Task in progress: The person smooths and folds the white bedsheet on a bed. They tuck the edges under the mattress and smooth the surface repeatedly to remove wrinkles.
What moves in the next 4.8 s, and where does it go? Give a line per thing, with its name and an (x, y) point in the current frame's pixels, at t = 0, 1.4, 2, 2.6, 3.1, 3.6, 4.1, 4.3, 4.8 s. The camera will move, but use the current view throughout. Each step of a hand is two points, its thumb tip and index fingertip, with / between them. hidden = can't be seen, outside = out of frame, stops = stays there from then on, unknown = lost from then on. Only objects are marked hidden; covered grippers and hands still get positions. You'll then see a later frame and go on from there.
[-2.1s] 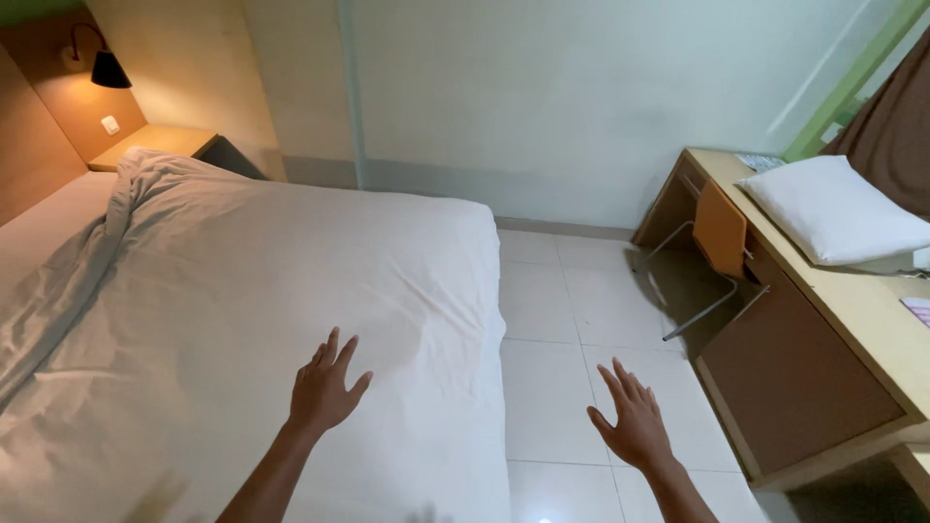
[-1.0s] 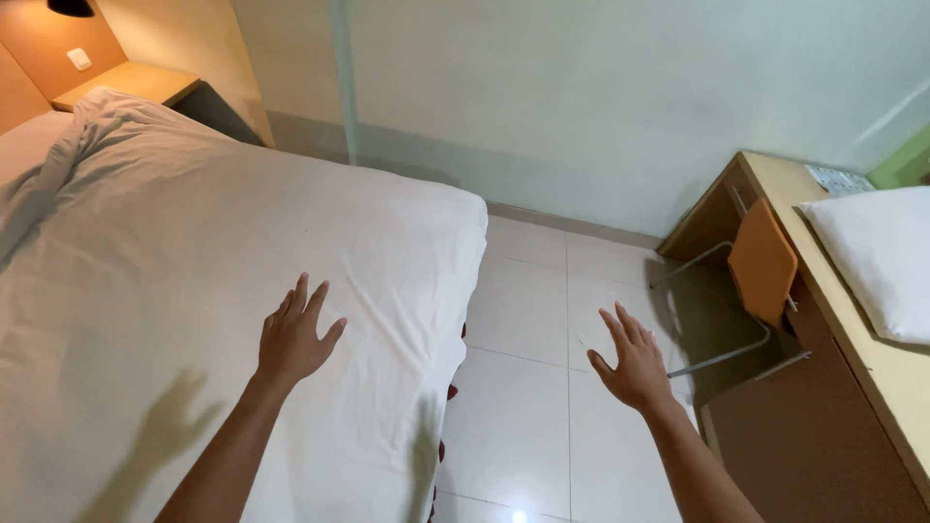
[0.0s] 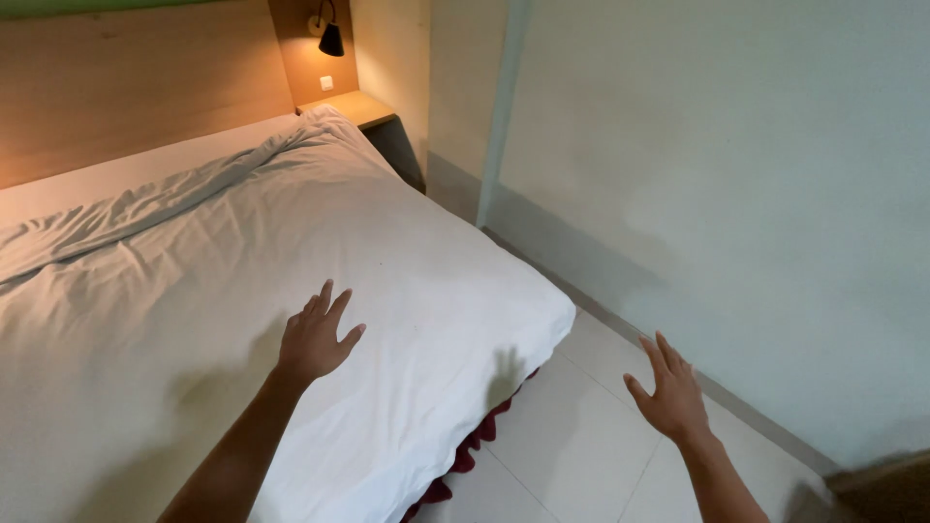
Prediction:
left hand: (361, 328)/(345, 290) (527, 223)/(505, 199) (517, 184)/(494, 168) (495, 154)/(474, 140) (496, 131)/(475, 119) (480, 127)/(459, 118) (423, 109)/(402, 102) (409, 105)/(389, 98) (375, 99)/(355, 94)
right hand: (628, 377)/(644, 337) (656, 216)/(654, 191) (633, 169)/(629, 147) (584, 135)/(580, 115) (557, 115)/(549, 98) (523, 105)/(513, 90) (469, 87)/(459, 73) (452, 85)/(443, 71) (406, 80)/(395, 69)

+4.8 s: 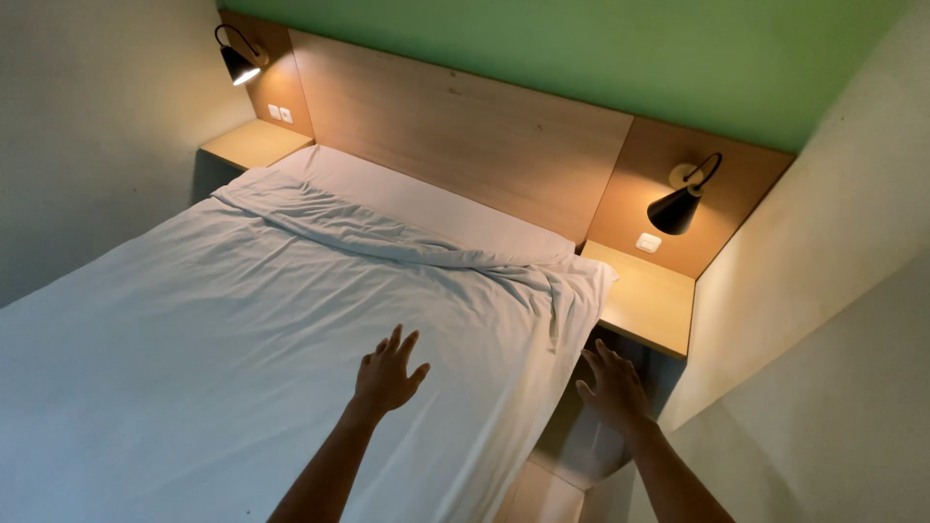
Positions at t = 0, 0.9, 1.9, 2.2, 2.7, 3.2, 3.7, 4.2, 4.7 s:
left hand: (425, 368)/(413, 332) (468, 279)/(455, 257) (510, 261)/(498, 251) (521, 266)/(509, 256) (524, 272)/(514, 262) (526, 267)/(515, 251) (518, 267)/(516, 249) (491, 299)/(487, 294) (465, 310)/(455, 301)
right hand: (578, 385)/(586, 349) (584, 292)/(584, 268) (575, 261)/(572, 248) (564, 260)/(561, 248) (551, 264)/(546, 254) (552, 254)/(549, 251) (549, 267)/(544, 254) (532, 287)/(530, 281) (523, 286)/(517, 276)

